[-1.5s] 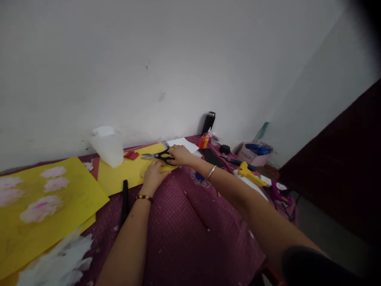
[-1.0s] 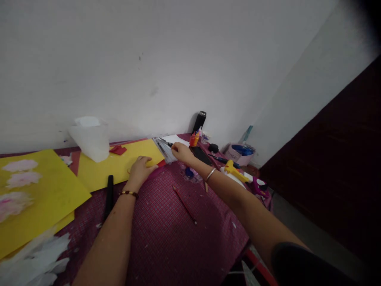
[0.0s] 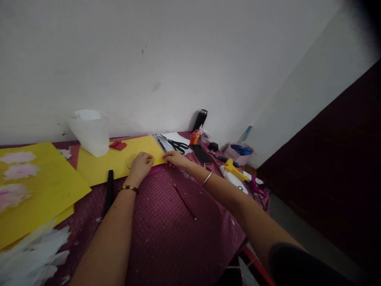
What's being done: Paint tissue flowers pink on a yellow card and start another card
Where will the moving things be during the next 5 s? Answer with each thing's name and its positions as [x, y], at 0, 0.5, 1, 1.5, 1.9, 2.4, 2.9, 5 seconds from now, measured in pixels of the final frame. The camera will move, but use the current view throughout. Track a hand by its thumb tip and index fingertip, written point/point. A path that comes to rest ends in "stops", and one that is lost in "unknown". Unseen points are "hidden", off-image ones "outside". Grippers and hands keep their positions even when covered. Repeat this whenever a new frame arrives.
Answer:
left hand: [151, 160]/[153, 160] [152, 161]/[152, 160] [139, 151]/[138, 142] [143, 154]/[148, 153] [151, 155]/[151, 159] [154, 154]/[150, 162] [148, 151]/[147, 151] unknown
right hand: [168, 161]/[162, 160] [164, 162]/[158, 160] [167, 159]/[164, 155] [164, 155]/[161, 155] [162, 146]/[161, 147] [161, 148]/[159, 153] [159, 153]/[160, 155] [184, 201]/[183, 192]

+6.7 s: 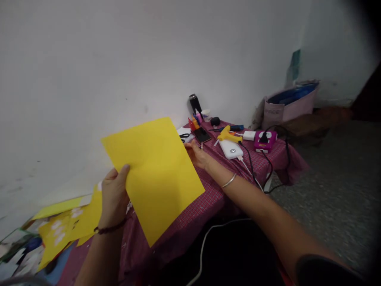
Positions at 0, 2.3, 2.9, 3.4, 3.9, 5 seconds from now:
blank yellow card: [156, 175] [167, 176] [170, 188] [176, 188] [177, 191] [177, 196]
red pencil: [195, 146] [196, 147] [189, 157] [191, 157] [190, 162] [182, 167]
left hand: [132, 165]/[132, 166] [152, 178]/[128, 170] [152, 177]/[154, 180] [157, 187]/[155, 184] [156, 183]/[156, 190] [161, 159]/[160, 156]
right hand: [188, 139]/[180, 149] [183, 148]/[179, 148] [184, 162]/[182, 160] [189, 164]/[186, 162] [189, 166]/[184, 164] [181, 171]/[173, 169]

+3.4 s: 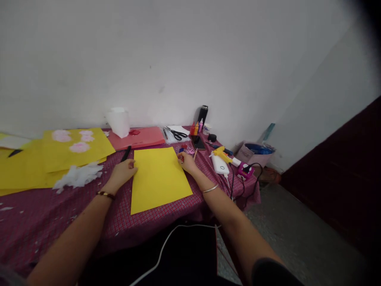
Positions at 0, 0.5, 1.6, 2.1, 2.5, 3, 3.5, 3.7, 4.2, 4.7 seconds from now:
red pencil: [182, 156] [179, 159] [172, 158] [170, 164] [170, 164] [171, 164] [172, 162] stops
red-topped stack of colored paper: [138, 138] [138, 138] [138, 138] [155, 130] [152, 131] [148, 132] [146, 128] [148, 129] [143, 134] [136, 136]
left hand: [137, 168]/[136, 164] [139, 163]/[135, 170] [152, 143]/[152, 140] [149, 139]/[144, 138] unknown
right hand: [180, 161]/[177, 157] [179, 163]/[175, 158] [171, 163]/[165, 158] [169, 170]/[165, 165] [169, 169]/[165, 165] [169, 168]/[165, 164] [170, 167]/[166, 163] [170, 167]/[166, 163] [171, 165]/[166, 163] [171, 163]/[166, 162]

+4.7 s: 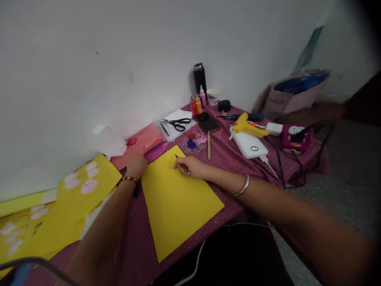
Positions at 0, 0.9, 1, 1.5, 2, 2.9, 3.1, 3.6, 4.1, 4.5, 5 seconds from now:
red pencil: [182, 164] [185, 168] [185, 167] [183, 167] [184, 166] [184, 174] [185, 171] [183, 176] [174, 161] stops
left hand: [150, 161]/[147, 156] [148, 160]/[149, 171] [153, 172]/[151, 180] [159, 208]/[165, 209] [161, 208]/[167, 209] [152, 199]/[158, 196] [155, 199]/[160, 197] [160, 199]/[162, 200] [160, 201]/[164, 200] [168, 172]/[176, 174] [165, 171]/[168, 175]
right hand: [181, 169]/[176, 170] [185, 174]/[179, 170] [186, 174]/[178, 170] [186, 175]/[177, 170] [187, 174]/[178, 169] [188, 185]/[178, 179] [188, 184]/[179, 179] [189, 183]/[178, 180] [175, 173]/[170, 166] [170, 171]/[169, 164] [166, 168]/[169, 164]

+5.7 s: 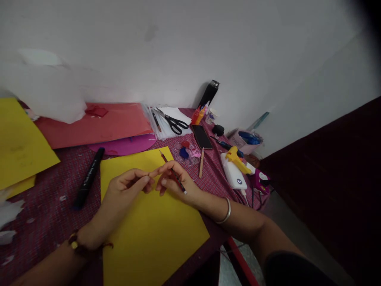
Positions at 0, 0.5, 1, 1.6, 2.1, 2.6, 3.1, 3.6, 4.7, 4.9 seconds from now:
red pencil: [173, 172] [169, 184] [170, 181] [176, 178] [171, 184] [171, 184] [171, 183] [171, 183] [177, 179] [180, 179]
left hand: [151, 179]/[150, 183] [147, 189]/[142, 189] [145, 181]/[140, 182] [148, 181]/[143, 188] [158, 188]/[155, 198] [158, 183]/[154, 206] [160, 182]/[157, 204] [155, 183]/[149, 205] [160, 186]/[155, 203] [161, 186]/[160, 194]
right hand: [160, 184]/[161, 175] [157, 197]/[154, 192] [156, 196]/[156, 189] [160, 188]/[163, 180] [155, 196]/[158, 191] [160, 186]/[160, 189] [161, 187]/[162, 188] [157, 186]/[159, 187] [166, 176]/[166, 176] [166, 173]/[167, 173]

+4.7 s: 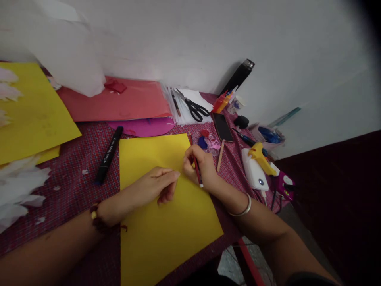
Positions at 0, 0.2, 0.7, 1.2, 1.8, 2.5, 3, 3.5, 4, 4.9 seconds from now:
red pencil: [197, 169] [201, 169] [197, 167] [191, 173] [194, 172] [190, 164] [188, 141] [197, 141] [204, 137] [194, 142]
left hand: [180, 174]/[174, 191] [181, 174]/[178, 182] [172, 164]/[170, 178] [179, 168]/[172, 186] [181, 171]/[174, 187] [195, 219]/[186, 222] [177, 184]/[167, 190] [171, 181]/[162, 190] [173, 181]/[163, 189] [180, 185]/[164, 187]
right hand: [185, 164]/[186, 164] [186, 161]/[188, 162] [184, 162]/[180, 163] [178, 172]/[175, 172] [182, 172]/[184, 176] [180, 156]/[179, 156] [178, 143]/[178, 145] [186, 141]/[186, 143] [191, 139]/[190, 141] [183, 141]/[183, 142]

